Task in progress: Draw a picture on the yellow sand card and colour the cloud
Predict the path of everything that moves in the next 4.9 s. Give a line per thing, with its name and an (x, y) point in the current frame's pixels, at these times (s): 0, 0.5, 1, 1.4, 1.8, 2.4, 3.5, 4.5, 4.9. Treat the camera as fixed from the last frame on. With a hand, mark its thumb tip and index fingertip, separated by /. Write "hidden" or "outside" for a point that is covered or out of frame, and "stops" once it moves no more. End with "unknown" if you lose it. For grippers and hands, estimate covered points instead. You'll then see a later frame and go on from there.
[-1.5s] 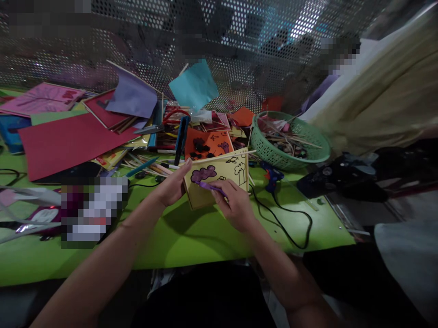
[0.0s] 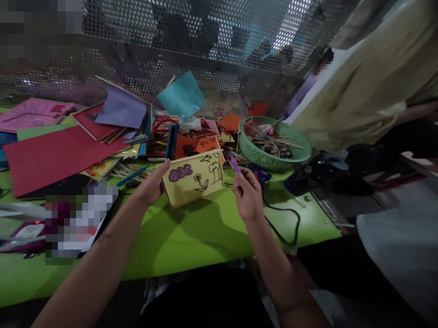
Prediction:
yellow sand card with drawings: (194, 179) (191, 178) (195, 178) (199, 182) (198, 177) (203, 190) (195, 212) (198, 200) (194, 204)
purple marker: (235, 167) (246, 155) (237, 150) (241, 149) (242, 150) (244, 148) (222, 167) (226, 160) (228, 172)
left hand: (172, 159)/(185, 163) (170, 158)/(183, 164) (169, 158)/(182, 164) (174, 160)/(183, 164) (181, 160)/(179, 156) (203, 164)/(200, 169) (197, 184)/(197, 189) (195, 176)/(199, 178) (194, 179)/(196, 180)
right hand: (238, 173)/(234, 172) (235, 163)/(237, 157) (224, 153)/(224, 154) (227, 154)/(227, 156) (229, 155)/(229, 157) (229, 157)/(233, 158) (211, 173)/(216, 175) (227, 164)/(227, 164) (225, 175)/(222, 169)

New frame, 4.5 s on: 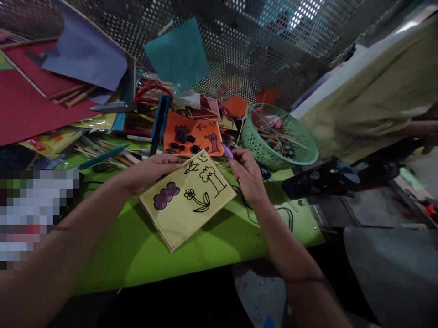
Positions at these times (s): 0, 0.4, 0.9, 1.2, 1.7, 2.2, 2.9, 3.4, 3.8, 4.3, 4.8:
yellow sand card with drawings: (188, 198) (183, 203) (180, 208) (180, 209) (177, 214) stops
purple marker: (229, 153) (228, 169) (226, 176) (229, 173) (226, 176) (226, 184) (221, 186) stops
left hand: (187, 168)/(191, 170) (185, 172)/(188, 172) (187, 174)/(191, 179) (185, 175)/(190, 178) (187, 177)/(190, 181) (186, 175)/(193, 177) stops
right hand: (230, 159)/(229, 158) (225, 171)/(222, 164) (225, 177)/(220, 172) (229, 176)/(219, 170) (220, 187)/(219, 171) (222, 186)/(214, 183) (217, 188)/(208, 184) (216, 188)/(207, 183) stops

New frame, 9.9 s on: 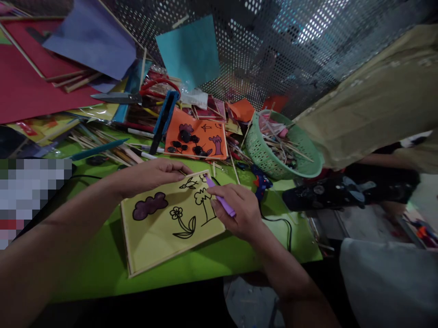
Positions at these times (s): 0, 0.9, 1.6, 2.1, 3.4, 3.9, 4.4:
yellow sand card with drawings: (172, 220) (172, 219) (172, 219) (172, 220) (168, 215) (165, 200) (158, 206)
purple marker: (221, 197) (219, 198) (220, 197) (220, 197) (233, 190) (220, 172) (210, 187)
left hand: (189, 179)/(195, 180) (188, 178)/(195, 180) (189, 178)/(194, 180) (189, 179)/(195, 180) (184, 174)/(188, 176) (177, 161)/(180, 164) (175, 167)/(180, 169)
right hand: (214, 200)/(207, 193) (211, 201)/(207, 193) (212, 200)/(207, 193) (211, 200)/(206, 193) (234, 194)/(224, 186) (227, 180)/(223, 168) (211, 190)/(208, 183)

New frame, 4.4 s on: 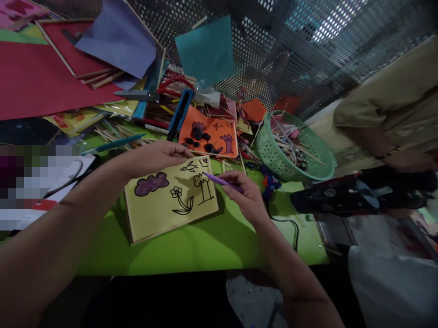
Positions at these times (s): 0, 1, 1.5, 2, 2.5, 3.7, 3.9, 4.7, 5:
purple marker: (222, 182) (217, 189) stops
left hand: (189, 161)/(192, 164) (190, 168)/(197, 171) stops
right hand: (223, 186)/(220, 179) (216, 191)/(210, 186) stops

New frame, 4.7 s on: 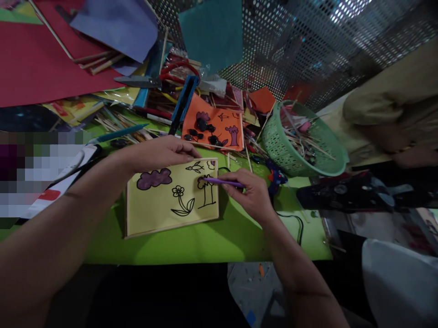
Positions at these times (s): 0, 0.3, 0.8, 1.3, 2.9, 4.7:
yellow sand card with drawings: (172, 197) (172, 196) (173, 196) (173, 195) (182, 207) hidden
purple marker: (224, 182) (224, 183) (226, 180) (225, 182) (176, 41) outside
red card with wooden stick frame: (74, 30) (74, 30) (74, 30) (74, 30) (74, 30) outside
left hand: (194, 162)/(199, 162) (195, 162)/(199, 163) (192, 161)/(196, 161) (194, 161)/(198, 162) (194, 173)/(202, 173) unknown
right hand: (223, 184)/(217, 180) (223, 184)/(217, 181) (224, 181)/(221, 176) (222, 184)/(217, 180) (168, 50)/(173, 65) outside

